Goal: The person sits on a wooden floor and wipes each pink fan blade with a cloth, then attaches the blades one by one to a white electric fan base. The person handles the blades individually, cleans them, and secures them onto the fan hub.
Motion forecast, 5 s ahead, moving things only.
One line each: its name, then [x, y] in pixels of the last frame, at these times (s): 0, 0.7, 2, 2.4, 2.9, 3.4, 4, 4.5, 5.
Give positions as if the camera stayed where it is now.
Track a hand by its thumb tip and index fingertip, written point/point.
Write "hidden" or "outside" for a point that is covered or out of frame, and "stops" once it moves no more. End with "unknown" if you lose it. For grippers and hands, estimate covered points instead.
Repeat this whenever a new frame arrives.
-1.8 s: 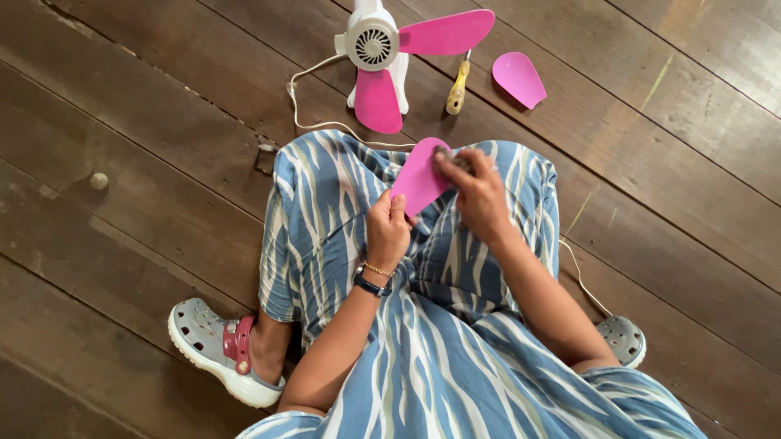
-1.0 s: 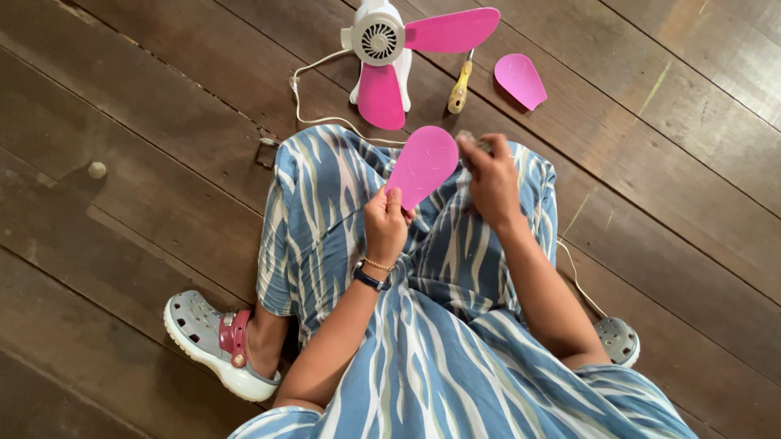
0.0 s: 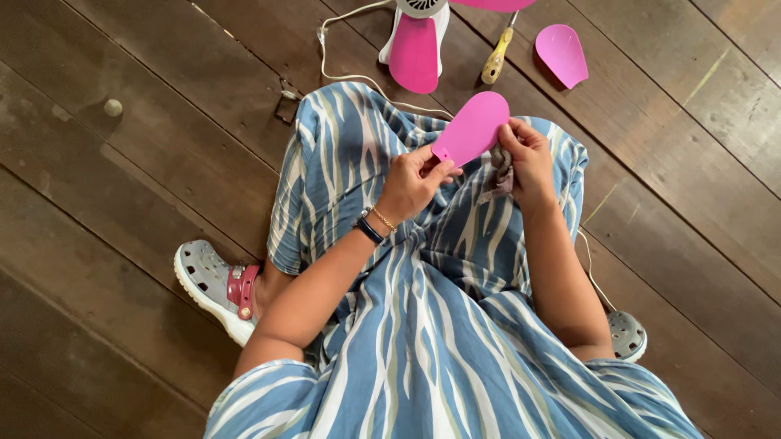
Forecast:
pink fan blade: [471, 128] [468, 146] [455, 130] [453, 130] [454, 133] [449, 133] [458, 140] [464, 139] [456, 142]
grey-purple cloth: [502, 172] [468, 137] [449, 154] [500, 131] [519, 111] [465, 140] [457, 144] [431, 157] [493, 117]
left hand: [452, 160]/[460, 150] [448, 178]/[455, 171] [432, 161]/[442, 156] [429, 158]/[440, 154] [426, 162]/[436, 158] [429, 163]/[434, 158] [432, 173]/[434, 172] stops
right hand: [505, 123]/[494, 119] [480, 158]/[461, 130] [459, 172]/[441, 148] [491, 154]/[482, 121] [524, 138]/[513, 96] [474, 161]/[454, 131] [464, 164]/[441, 137] [447, 174]/[422, 150] [491, 142]/[476, 113]

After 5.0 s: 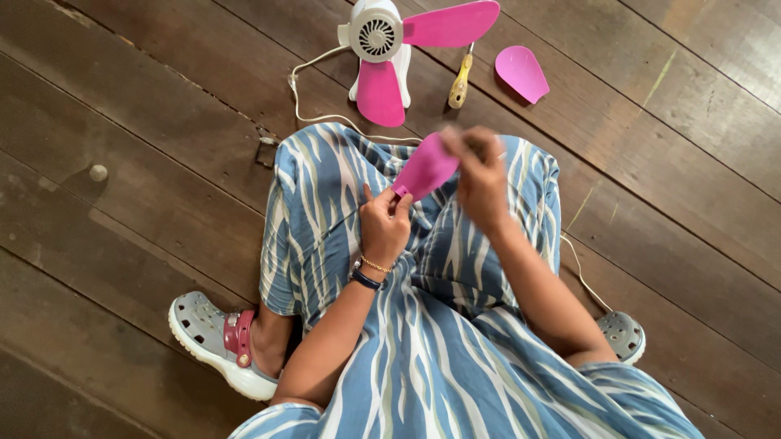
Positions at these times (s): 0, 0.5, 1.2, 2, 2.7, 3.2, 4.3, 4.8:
pink fan blade: [427, 166] [428, 165] [427, 162] [422, 160] [415, 152] [417, 155] [418, 157] [432, 159]
grey-purple cloth: [458, 139] [472, 129] [475, 125] [452, 147] [427, 172] [475, 126] [440, 147] [407, 177]
left hand: [407, 196]/[409, 197] [408, 195]/[409, 198] [406, 194]/[411, 196] [403, 190]/[408, 185] [397, 184]/[406, 180] [399, 187]/[406, 181] [403, 190]/[407, 191] [403, 196]/[409, 192]
right hand: [460, 162]/[441, 137] [481, 158]/[461, 119] [481, 149]/[463, 113] [458, 172]/[439, 144] [437, 183]/[413, 163] [476, 152]/[460, 121] [457, 171]/[427, 141] [420, 197]/[392, 174]

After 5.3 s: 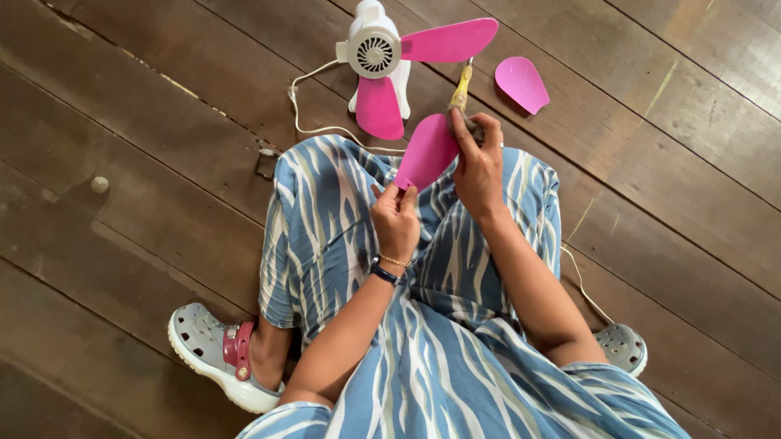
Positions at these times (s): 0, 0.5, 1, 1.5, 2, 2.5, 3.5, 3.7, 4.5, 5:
pink fan blade: [428, 151] [430, 131] [473, 133] [486, 127] [481, 121] [475, 95] [451, 68] [452, 69] [453, 67] [443, 62]
grey-purple cloth: [470, 128] [469, 151] stops
white electric fan with pink blades: [375, 54] [375, 54] [375, 54] [377, 71] [377, 65] [379, 51] [379, 45] [380, 46] stops
left hand: [414, 187]/[416, 189] [412, 168]/[411, 161] [401, 124]/[374, 82] [388, 70]/[382, 31] [404, 82]/[408, 36] [400, 75]/[414, 35] [396, 77]/[408, 32] [396, 77]/[408, 33] [404, 76]/[378, 9] [399, 89]/[379, 10]
right hand: [467, 153]/[454, 112] [475, 123]/[478, 101] [492, 129]/[493, 103] [505, 122]/[514, 90] [499, 117]/[510, 89] [487, 101]/[489, 82] [462, 69]/[461, 63] [461, 68]/[462, 64] [461, 66]/[463, 61] [451, 68]/[443, 57]

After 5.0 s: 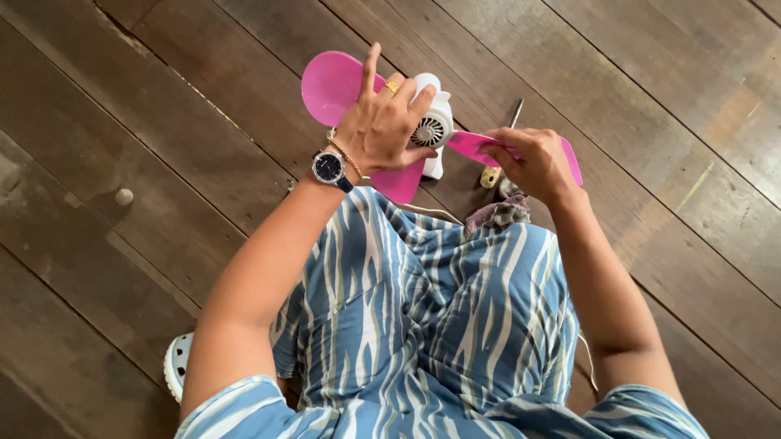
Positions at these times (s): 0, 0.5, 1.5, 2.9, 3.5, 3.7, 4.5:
pink fan blade: [566, 162] [566, 162] [566, 162] [466, 226] [442, 227] [457, 222] [443, 242]
grey-purple cloth: [502, 210] [502, 210] [501, 201] [485, 246] [477, 255] [439, 244] [442, 233]
left hand: [435, 162]/[428, 87] [443, 170]/[414, 98] [496, 189]/[499, 180] [459, 236]/[458, 227] [432, 263]/[441, 242] [430, 265]/[443, 247] [428, 275]/[436, 251]
right hand: [491, 151]/[485, 139] [480, 144]/[480, 142] [510, 203]/[521, 195] [498, 247]/[511, 240] [478, 258]/[480, 234] [453, 272]/[436, 254] [456, 257]/[439, 240]

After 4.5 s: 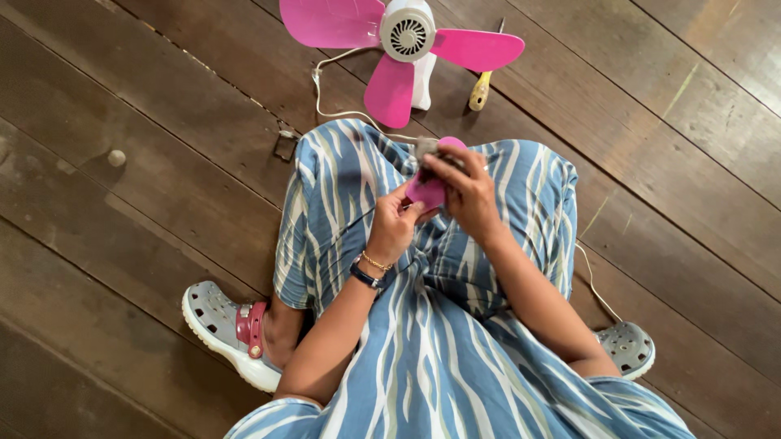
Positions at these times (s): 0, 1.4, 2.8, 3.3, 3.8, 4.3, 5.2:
pink fan blade: [436, 173] [425, 168] [421, 162] [428, 169] [429, 175] [443, 166] [431, 171]
grey-purple cloth: [432, 156] [475, 136] [448, 147] [477, 133] [435, 145] [412, 175] [456, 135]
left hand: [423, 204]/[429, 180] [413, 195]/[418, 179] [400, 181]/[412, 174] [402, 187]/[412, 177] [410, 187]/[417, 174] stops
right hand: [447, 179]/[428, 160] [489, 170]/[462, 139] [463, 177]/[444, 149] [489, 161]/[470, 127] [450, 183]/[430, 151] [432, 206]/[408, 179] [471, 172]/[453, 136]

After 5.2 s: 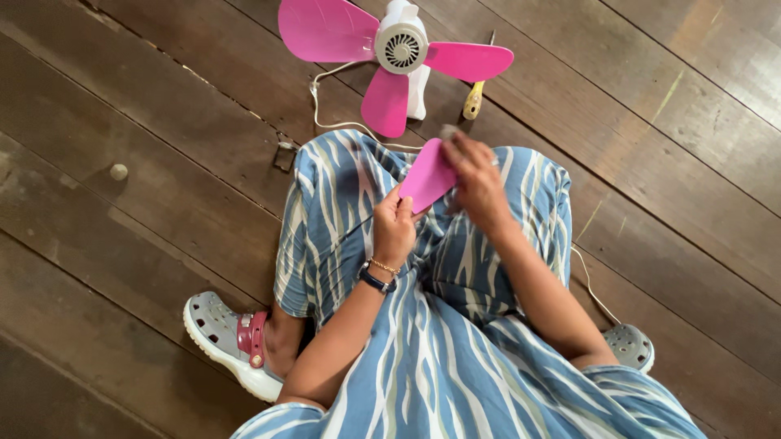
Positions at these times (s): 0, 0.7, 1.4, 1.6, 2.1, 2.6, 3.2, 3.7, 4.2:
grey-purple cloth: [451, 140] [461, 145] [469, 151] [445, 159] [468, 139] [424, 162] [421, 179] [436, 173] [463, 153]
right hand: [467, 175]/[449, 141] [472, 164]/[456, 141] [478, 170]/[463, 144] [463, 186]/[445, 159] [478, 160]/[460, 134] [430, 191]/[413, 169] [430, 211]/[409, 187] [446, 197]/[429, 175] [473, 172]/[456, 150]

